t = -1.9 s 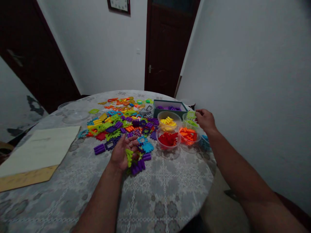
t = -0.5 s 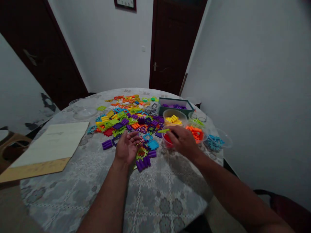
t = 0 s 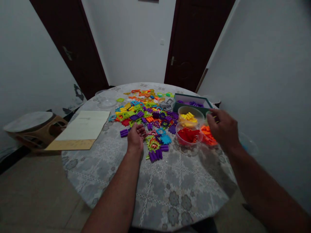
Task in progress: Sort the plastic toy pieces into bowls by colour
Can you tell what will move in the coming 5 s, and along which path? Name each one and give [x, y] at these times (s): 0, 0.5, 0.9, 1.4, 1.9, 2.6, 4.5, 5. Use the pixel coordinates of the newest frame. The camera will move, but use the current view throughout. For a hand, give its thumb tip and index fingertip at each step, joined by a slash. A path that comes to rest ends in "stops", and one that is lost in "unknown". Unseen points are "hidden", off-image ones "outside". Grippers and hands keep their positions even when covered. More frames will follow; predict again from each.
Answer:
handful of mixed toy pieces: [155, 146] [154, 146] [154, 145] [153, 145] [154, 143] [153, 146] [152, 139] [155, 139]
left hand: [136, 122]/[141, 126] [146, 129]/[146, 129] [149, 134]/[149, 133] [149, 132]/[148, 129] [149, 131]/[147, 130] [152, 132]/[153, 132] [148, 131]/[148, 127] [156, 138]/[152, 127]
right hand: [207, 118]/[206, 112] [150, 161]/[158, 136] [151, 152]/[153, 136] [151, 152]/[150, 138] [151, 149]/[152, 137] [151, 150]/[152, 135] [152, 129]/[154, 127] [159, 126]/[159, 127]

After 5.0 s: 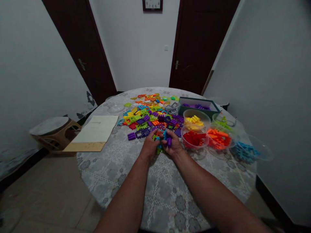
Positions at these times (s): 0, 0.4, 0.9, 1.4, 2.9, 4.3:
purple ribbed toy piece: hidden hidden hidden hidden [163, 145] [165, 138]
left hand: [162, 141]/[159, 130] [160, 140]/[156, 128] [155, 136]/[150, 127] [157, 137]/[154, 129] [161, 133]/[162, 129] [163, 134]/[162, 130]

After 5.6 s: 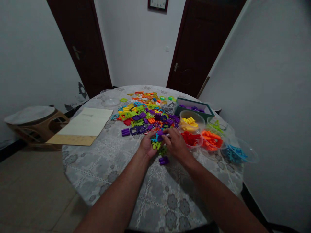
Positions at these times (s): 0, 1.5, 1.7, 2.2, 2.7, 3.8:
handful of mixed toy pieces: [157, 141] [157, 139] [157, 140] [157, 141] [158, 143] [163, 144]
purple ribbed toy piece: [161, 134] [183, 132] [196, 101] hidden hidden hidden
orange toy piece: hidden [156, 129] [158, 130] [160, 131] hidden [170, 135]
blue square toy piece: [155, 140] [153, 138] [154, 138] [155, 138] [157, 139] [163, 137]
left hand: [157, 133]/[158, 132] [155, 132]/[155, 128] [156, 132]/[156, 130] [157, 131]/[159, 130] [159, 134]/[161, 134] [167, 136]/[167, 134]
right hand: [164, 136]/[162, 135] [183, 134]/[179, 132] [201, 105]/[199, 100] [164, 141]/[164, 136] [165, 137]/[164, 135] [173, 136]/[171, 134]

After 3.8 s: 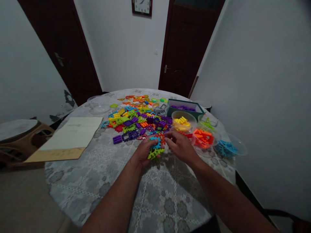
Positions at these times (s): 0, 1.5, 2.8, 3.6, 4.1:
orange toy piece: [162, 138] [207, 136] hidden hidden hidden
blue square toy piece: [155, 141] [155, 138] [174, 138] hidden hidden
left hand: [159, 140]/[160, 137] [152, 132]/[157, 132] [154, 132]/[158, 136] [154, 132]/[163, 137] [160, 136]/[166, 142]
right hand: [165, 139]/[163, 137] [213, 138]/[208, 134] [179, 141]/[178, 140] [185, 143]/[181, 137] [166, 142]/[164, 142]

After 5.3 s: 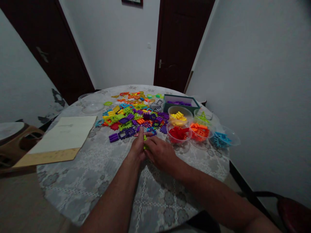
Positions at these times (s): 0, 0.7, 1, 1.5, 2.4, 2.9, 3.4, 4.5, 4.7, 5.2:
handful of mixed toy pieces: [145, 142] [151, 143] [151, 142] [154, 149] hidden hidden hidden hidden hidden hidden
small lime green toy piece: [145, 138] [204, 109] hidden hidden hidden hidden hidden hidden hidden hidden
lime green square toy piece: [156, 150] [156, 150] [156, 150] [155, 149] [155, 148] [164, 154] [210, 110] hidden hidden hidden
left hand: [143, 126]/[151, 134] [150, 141]/[150, 131] [152, 140]/[150, 130] [159, 142]/[157, 132] [154, 151]/[156, 139] [167, 158]/[169, 140] [161, 140]/[160, 136] [135, 154]/[133, 144] [136, 154]/[135, 145] [137, 154]/[136, 147]
right hand: [147, 150]/[144, 147] [209, 110]/[207, 108] [196, 122]/[193, 120] [159, 147]/[153, 142] [212, 114]/[210, 113] [167, 159]/[160, 153] [212, 113]/[211, 108] [155, 157]/[150, 156] stops

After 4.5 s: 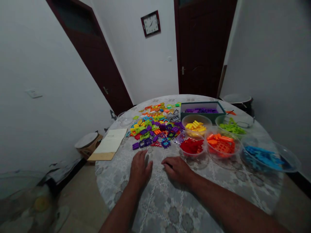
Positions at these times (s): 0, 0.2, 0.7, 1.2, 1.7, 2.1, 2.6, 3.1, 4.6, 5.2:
left hand: [149, 162]/[147, 152] [151, 162]/[150, 153] [151, 161]/[150, 155] [151, 161]/[151, 155] [151, 162]/[150, 156] [151, 163]/[150, 157] [151, 164]/[150, 157] [151, 163]/[150, 157] [155, 138]/[144, 129] [155, 145]/[151, 136]

